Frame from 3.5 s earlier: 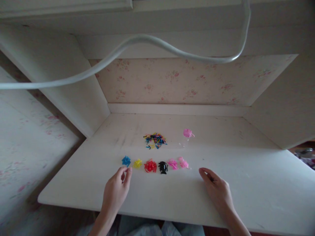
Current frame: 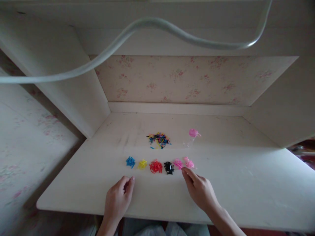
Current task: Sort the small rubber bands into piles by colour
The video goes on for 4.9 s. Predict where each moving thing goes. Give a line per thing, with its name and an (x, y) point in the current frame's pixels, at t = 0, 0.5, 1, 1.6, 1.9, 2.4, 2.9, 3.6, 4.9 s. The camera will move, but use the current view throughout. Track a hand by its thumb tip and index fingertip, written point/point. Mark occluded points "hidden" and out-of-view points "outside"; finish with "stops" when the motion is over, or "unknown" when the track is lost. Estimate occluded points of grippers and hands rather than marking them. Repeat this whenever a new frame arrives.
blue rubber band: (152, 147) (152, 147) (153, 148) (128, 161) (127, 160) hidden hidden hidden hidden
left hand: (133, 180)/(130, 187) (152, 162)/(150, 165) (152, 148)/(152, 150) (128, 160)/(128, 162) (125, 160)/(127, 160) (118, 179)/(118, 177) (120, 184)/(121, 179) (121, 184)/(121, 179) (130, 173)/(131, 170)
right hand: (184, 174)/(181, 171) (198, 174)/(195, 173) (202, 174)/(197, 172) (199, 176)/(196, 174) (197, 176)/(195, 174) (176, 155)/(174, 155) (162, 147)/(163, 149) (160, 148)/(160, 152) (214, 181)/(212, 186)

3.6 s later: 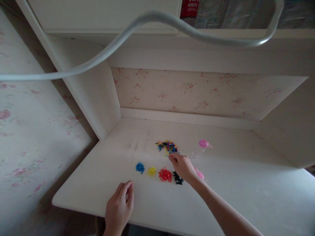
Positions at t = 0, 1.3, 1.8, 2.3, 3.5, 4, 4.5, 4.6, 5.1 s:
pink rubber band: hidden hidden hidden (159, 141) (192, 172) hidden hidden hidden hidden
light pink rubber band: hidden hidden hidden hidden hidden hidden (162, 140) (163, 141) (179, 150)
left hand: (132, 189)/(132, 184) (142, 178)/(143, 176) (162, 141)/(161, 142) (161, 143)/(158, 141) (191, 168)/(189, 173) (169, 143)/(168, 145) (162, 141)/(162, 143) (163, 141)/(163, 143) (182, 152)/(180, 152)
right hand: (171, 156)/(169, 160) (227, 196)/(224, 201) (221, 190)/(219, 199) (221, 188)/(219, 199) (220, 188)/(217, 199) stops

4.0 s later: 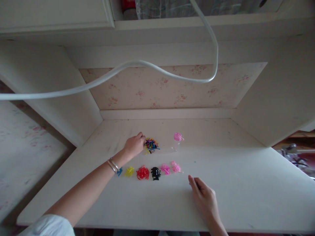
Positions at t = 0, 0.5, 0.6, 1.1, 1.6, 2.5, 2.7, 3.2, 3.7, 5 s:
light pink rubber band: hidden (140, 139) (140, 140) (153, 146) (171, 165) hidden hidden hidden hidden hidden
left hand: (145, 141)/(146, 143) (139, 140)/(140, 142) (140, 140)/(141, 142) (154, 149)/(155, 148) (171, 166)/(171, 167) (113, 177)/(114, 174) (93, 189)/(93, 186) (100, 183)/(101, 181) (100, 183)/(103, 181) (101, 182)/(105, 181)
right hand: (190, 179)/(190, 189) (188, 178)/(190, 189) (188, 179)/(191, 190) (188, 179)/(191, 190) (190, 179)/(192, 191) (189, 181)/(191, 192) (185, 181)/(188, 193) (180, 181)/(184, 192) (157, 153)/(157, 156) (152, 142)/(152, 144)

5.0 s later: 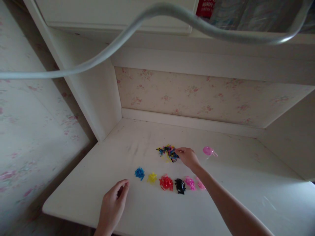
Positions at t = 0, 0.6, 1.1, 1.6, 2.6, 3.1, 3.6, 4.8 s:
light pink rubber band: (175, 151) (195, 162) (214, 182) (208, 185) hidden hidden hidden hidden
yellow rubber band: hidden hidden (168, 161) (168, 161) (168, 161) (169, 162) (155, 174) hidden
left hand: (128, 184)/(129, 183) (129, 186)/(129, 184) (131, 186)/(130, 185) (131, 186)/(129, 184) (164, 174)/(163, 173) (169, 162)/(168, 164) (155, 172)/(154, 173) (135, 191)/(135, 186)
right hand: (177, 150)/(175, 152) (199, 166)/(197, 166) (219, 188)/(216, 187) (214, 189)/(210, 187) (220, 186)/(214, 184) (221, 185)/(215, 183) (220, 185)/(215, 183) (180, 167)/(176, 162)

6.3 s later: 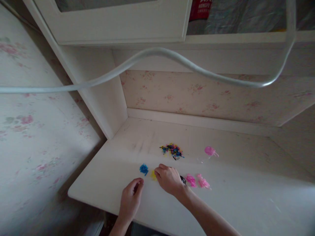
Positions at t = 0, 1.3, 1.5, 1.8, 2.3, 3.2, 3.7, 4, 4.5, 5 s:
yellow rubber band: hidden hidden hidden hidden hidden hidden (163, 148) (162, 149) (159, 147) (158, 164)
left hand: (143, 182)/(144, 180) (143, 182)/(145, 181) (143, 183)/(144, 182) (143, 183)/(144, 182) (148, 178)/(149, 178) (160, 148)/(160, 149) (162, 148)/(162, 148) (160, 149)/(161, 149) (158, 146)/(158, 146) (156, 164)/(156, 164)
right hand: (157, 172)/(158, 177) (158, 166)/(160, 172) (154, 171)/(156, 177) (158, 168)/(160, 174) (215, 188)/(212, 186) (211, 198)/(208, 198) (213, 197)/(208, 198) (213, 198)/(208, 198) (213, 199)/(208, 199) (212, 201)/(207, 200)

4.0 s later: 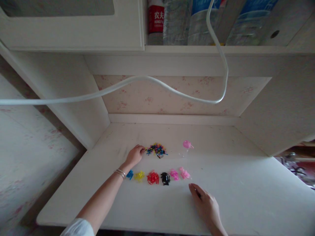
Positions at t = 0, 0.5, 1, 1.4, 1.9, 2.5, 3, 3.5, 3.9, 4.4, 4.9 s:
yellow rubber band: (146, 149) (143, 149) (140, 165) (140, 176) hidden hidden hidden hidden hidden hidden hidden
yellow rubber band: hidden hidden hidden hidden hidden hidden hidden (145, 146) (145, 144) (138, 173) hidden
left hand: (144, 150)/(145, 150) (142, 147)/(142, 147) (138, 165)/(139, 165) (139, 181)/(139, 178) (129, 185)/(131, 184) (125, 183)/(128, 186) (126, 183)/(127, 190) (127, 182)/(128, 190) (127, 182)/(127, 191) (129, 183)/(131, 188) (129, 183)/(131, 189)
right hand: (191, 186)/(188, 187) (191, 187)/(188, 188) (191, 188)/(188, 189) (190, 189)/(188, 189) (191, 186)/(190, 187) (149, 155)/(149, 155) (145, 146)/(146, 142) (144, 147)/(145, 143) (145, 144)/(147, 144) (139, 171)/(140, 177) (148, 169)/(145, 173)

